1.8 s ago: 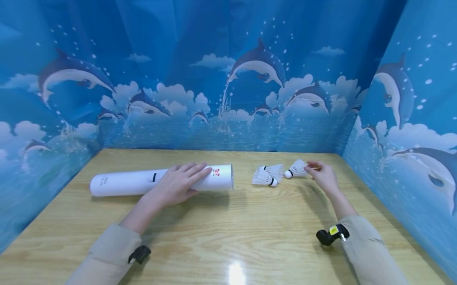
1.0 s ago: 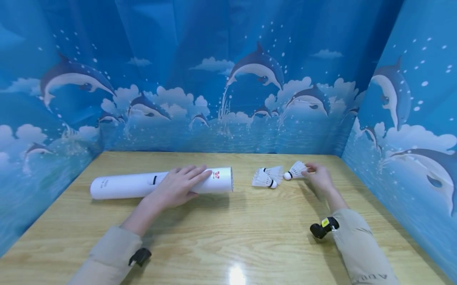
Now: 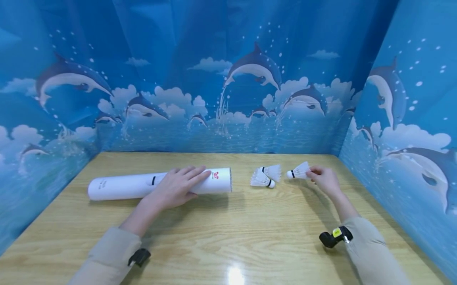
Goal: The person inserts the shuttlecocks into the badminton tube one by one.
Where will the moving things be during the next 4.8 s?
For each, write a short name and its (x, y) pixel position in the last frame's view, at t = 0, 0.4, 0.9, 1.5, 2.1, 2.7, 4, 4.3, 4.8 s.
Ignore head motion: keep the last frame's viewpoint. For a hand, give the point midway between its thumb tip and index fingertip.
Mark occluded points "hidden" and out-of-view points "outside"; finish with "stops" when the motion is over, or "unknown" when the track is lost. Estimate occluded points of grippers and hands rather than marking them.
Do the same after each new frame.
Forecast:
white shuttlecock: (300, 171) (300, 170) (287, 168) (267, 170) (247, 178) (239, 179) hidden hidden hidden
right hand: (308, 171) (309, 170) (297, 169) (276, 174) (254, 181) (243, 183) (234, 182) (234, 183) (234, 187)

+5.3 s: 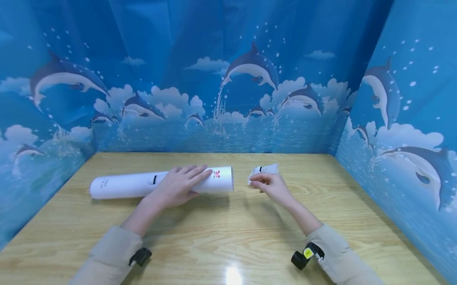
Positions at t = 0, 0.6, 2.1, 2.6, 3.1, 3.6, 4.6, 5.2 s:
white shuttlecock: (255, 176) (255, 176) (257, 181) (259, 183) (259, 180) (256, 175) (242, 175) (242, 175)
right hand: (250, 182) (265, 170) (254, 175) (259, 178) (264, 178) (261, 175) (245, 177) (243, 178)

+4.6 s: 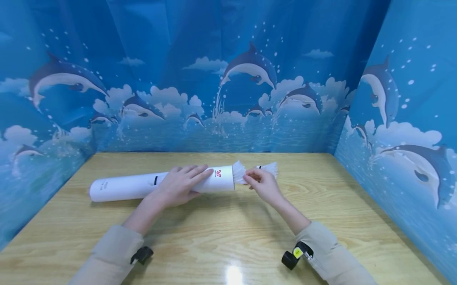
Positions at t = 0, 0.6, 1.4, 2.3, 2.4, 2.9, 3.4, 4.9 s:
right hand: (243, 177) (242, 177) (236, 181) (233, 182) (233, 183) (234, 185) (245, 181) (273, 171)

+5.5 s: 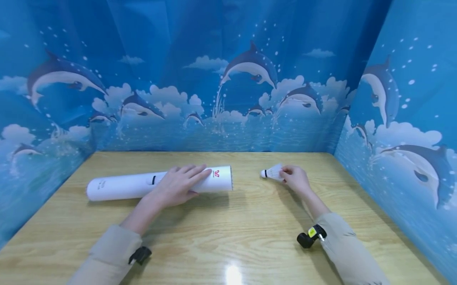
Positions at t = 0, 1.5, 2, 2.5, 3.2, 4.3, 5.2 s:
white shuttlecock: (273, 173) (242, 175) (236, 175) (236, 175) (235, 175) (232, 174) hidden
right hand: (280, 172) (250, 177) (240, 180) (240, 176) (239, 177) (232, 181) (231, 185)

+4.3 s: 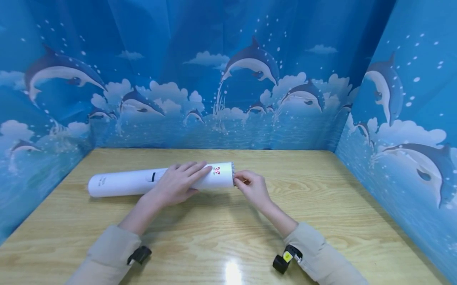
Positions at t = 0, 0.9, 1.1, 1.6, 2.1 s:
white badminton tube: (161, 180) (161, 180) (162, 180) (160, 179) (152, 181)
right hand: (232, 179) (231, 183) (231, 183) (235, 179) (247, 176)

